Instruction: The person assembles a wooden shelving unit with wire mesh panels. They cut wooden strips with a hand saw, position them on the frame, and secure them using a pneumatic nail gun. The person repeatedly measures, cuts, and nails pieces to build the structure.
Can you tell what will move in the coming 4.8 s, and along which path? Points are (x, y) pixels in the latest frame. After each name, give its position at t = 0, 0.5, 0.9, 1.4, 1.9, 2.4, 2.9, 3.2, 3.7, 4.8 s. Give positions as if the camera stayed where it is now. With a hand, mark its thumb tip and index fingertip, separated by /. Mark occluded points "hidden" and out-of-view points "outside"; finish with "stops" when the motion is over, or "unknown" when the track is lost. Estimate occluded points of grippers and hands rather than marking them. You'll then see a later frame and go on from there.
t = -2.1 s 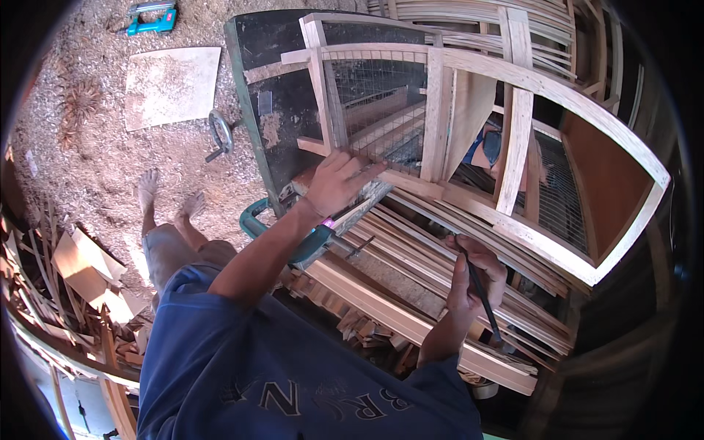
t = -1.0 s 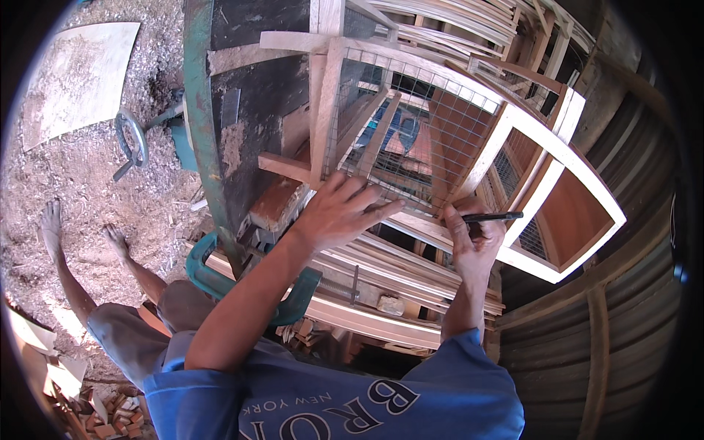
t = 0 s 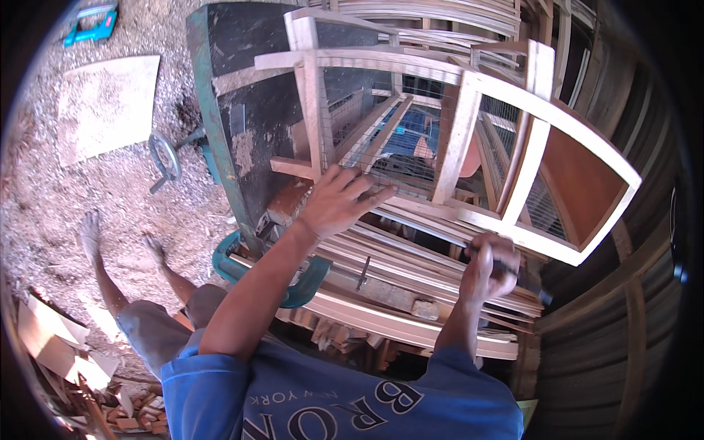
black pen: (502, 267) (300, 285) (300, 252) (335, 208) (367, 206) (341, 205) (331, 193) stops
short wooden strip: (394, 196) (214, 178) (283, 351) (313, 305) (336, 268) (334, 269) (360, 225) (376, 211) (372, 208) (347, 163)
dark hand saw: hidden (349, 172) (349, 172) (349, 172) (349, 172) (349, 172) (349, 172) (337, 167) (352, 189) (383, 177)
left hand: (365, 199)/(394, 189) (186, 229)/(192, 199) (285, 367)/(282, 359) (312, 324)/(310, 316) (333, 292)/(332, 282) (335, 291)/(331, 286) (354, 250)/(356, 242) (368, 231)/(373, 223) (365, 227)/(367, 216) (345, 168)/(345, 159)
right hand: (484, 248)/(484, 249) (282, 289)/(284, 285) (283, 245)/(282, 244) (325, 197)/(321, 199) (359, 194)/(353, 192) (314, 212)/(306, 213) (324, 187)/(319, 172) (343, 175)/(349, 159) (359, 208)/(365, 199) (389, 201)/(383, 195)

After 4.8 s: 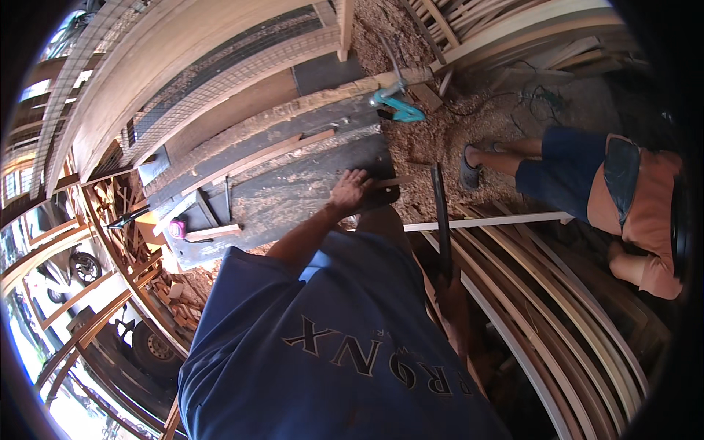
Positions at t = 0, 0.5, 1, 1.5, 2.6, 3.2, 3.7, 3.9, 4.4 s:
short wooden strip: (376, 185) (353, 193) (357, 194) (358, 197) (362, 201) (361, 198) stops
dark hand saw: (443, 225) (433, 213) (433, 212) (429, 209) (420, 213) (418, 211) (409, 188) (410, 193) (419, 216)
left hand: (366, 192)/(373, 179) (390, 190)/(391, 177) (387, 184)/(387, 175) (391, 195)/(391, 182) (397, 199)/(396, 177) (395, 193)/(395, 173) (389, 198)/(393, 179) (390, 191)/(393, 177) (391, 190)/(394, 180)
right hand: (443, 278)/(452, 266) (440, 264)/(447, 250) (439, 267)/(448, 260) (439, 264)/(450, 258) (426, 257)/(437, 250) (423, 246)/(435, 240) (423, 234)/(431, 229) (426, 246)/(434, 237) (427, 253)/(438, 243)

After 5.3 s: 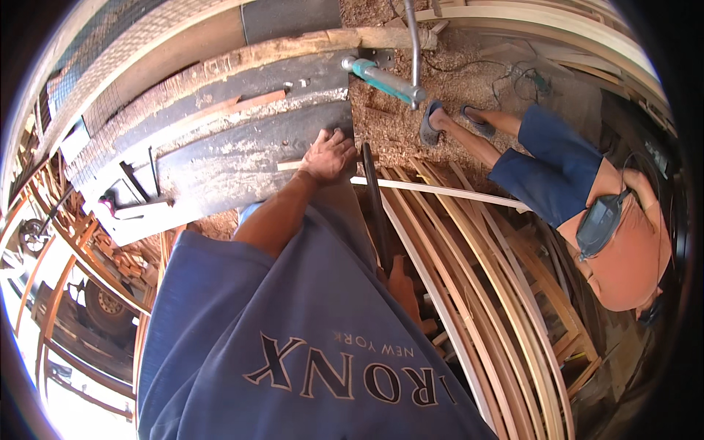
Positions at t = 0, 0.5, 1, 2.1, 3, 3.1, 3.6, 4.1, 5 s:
short wooden strip: (304, 165) (303, 165) (302, 163) (302, 166) (299, 167) (302, 162) (211, 246) (159, 306) (64, 242)
dark hand saw: (376, 209) (370, 186) (365, 171) (364, 161) (370, 146) (397, 168) (367, 177) (192, 161) (33, 174)
left hand: (346, 162)/(349, 150) (345, 163)/(350, 152) (343, 168)/(349, 155) (344, 165)/(349, 151) (340, 157)/(347, 143) (344, 158)/(351, 143) (263, 199)/(261, 187) (136, 314)/(138, 310) (50, 250)/(52, 240)
right hand: (376, 260)/(390, 251) (373, 245)/(388, 234) (370, 229)/(380, 223) (370, 215)/(381, 207) (381, 206)/(389, 196) (397, 225)/(407, 215) (367, 220)/(382, 208) (159, 209)/(146, 200) (47, 211)/(46, 195)

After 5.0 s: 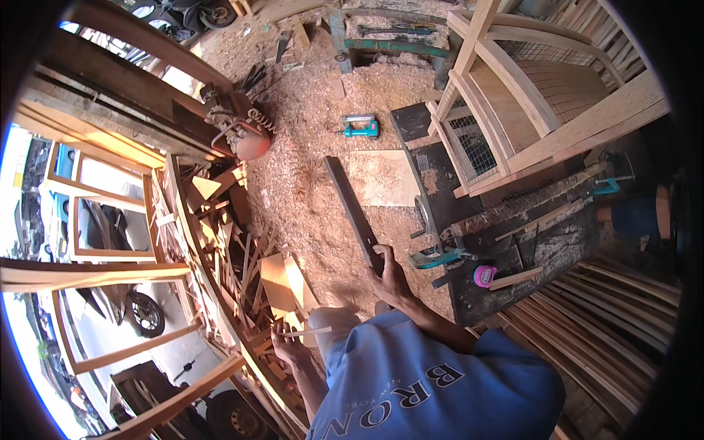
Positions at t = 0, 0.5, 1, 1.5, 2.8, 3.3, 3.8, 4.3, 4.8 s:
short wooden strip: (305, 332) (326, 249) (354, 147) (323, 159) (331, 98) (422, 95) (455, 103) (452, 102) (463, 102)
dark hand saw: (354, 214) (420, 200) (446, 199) (449, 188) stops
teal pneumatic nail gun: (361, 126) (361, 126) (361, 126) (361, 126) (370, 146) (381, 208) (367, 210) (366, 223) (366, 223)
left hand: (271, 334)/(273, 325) (234, 189)/(243, 187) (335, 114)/(339, 118) (309, 135)/(307, 138) (306, 96)/(312, 94) (419, 87)/(436, 75) (460, 97)/(471, 80) (460, 94)/(465, 79) (470, 94)/(477, 79)
right hand: (368, 269)/(379, 248) (385, 232)/(406, 229) (429, 208)/(444, 206) (412, 174)/(421, 168) (364, 157)/(373, 154) (374, 214)/(375, 212) (364, 218)/(364, 216) (368, 227)/(369, 225) (372, 234)/(374, 232)

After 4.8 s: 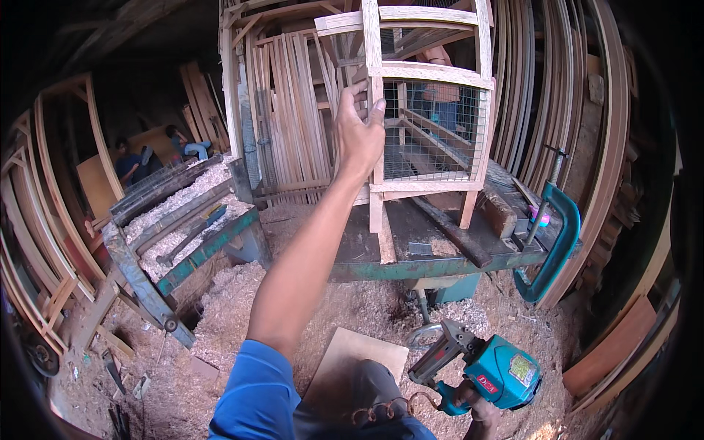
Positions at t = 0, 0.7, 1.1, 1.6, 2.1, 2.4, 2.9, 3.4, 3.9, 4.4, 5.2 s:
short wooden strip: (376, 130) (381, 114) (382, 106) (383, 116) (376, 130) (464, 129) (488, 140) (483, 139) stops
teal pneumatic nail gun: (482, 372) (488, 379) (482, 387) (495, 393) (481, 401) (482, 408) (481, 403) (476, 401) (471, 400) (471, 399) (458, 413)
left hand: (382, 104)/(367, 90) (382, 98)/(368, 91) (387, 91)/(382, 103) (386, 91)/(387, 105) (385, 94)/(366, 86) (476, 95)/(457, 84) (496, 107)/(481, 99) (490, 106)/(475, 99) stops
right hand: (471, 386)/(467, 384) (477, 384)/(475, 383) (477, 399)/(475, 397) (480, 410)/(478, 408) (465, 420)/(464, 416) (460, 425)/(459, 422) (463, 415)/(459, 417) (458, 413)/(457, 414) (456, 411)/(454, 411) (461, 407)/(461, 405) (459, 403)/(459, 408)

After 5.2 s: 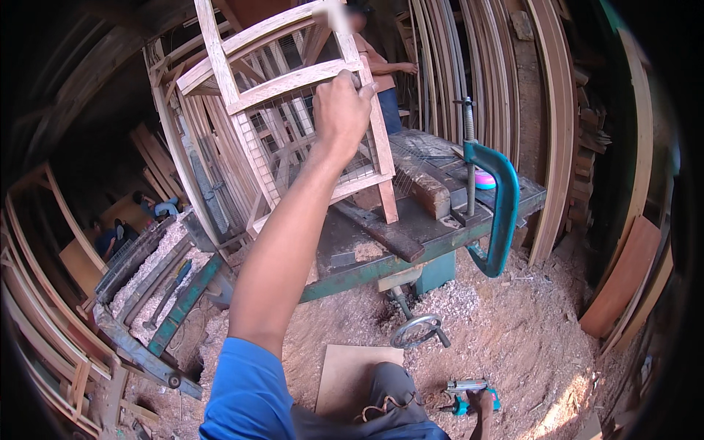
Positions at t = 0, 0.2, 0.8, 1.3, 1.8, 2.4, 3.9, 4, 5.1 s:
teal pneumatic nail gun: (471, 398) (457, 395) (457, 395) (457, 395) (457, 395) (457, 395) (474, 405) (474, 405) (477, 171)
left hand: (375, 86)/(357, 91) (377, 84)/(357, 93) (376, 89)/(363, 95) (361, 122)/(354, 102) (363, 129)/(357, 103) (354, 91)/(342, 71) (367, 90)/(334, 61) (368, 90)/(337, 63) (374, 87)/(340, 67)
right hand: (468, 389)/(471, 393) (449, 285)/(456, 261) (383, 132)/(392, 123) (385, 124)/(391, 113) (377, 132)/(387, 122) (376, 132)/(386, 131) (487, 421)/(473, 425) (483, 415)/(469, 416) (487, 200)/(486, 193)

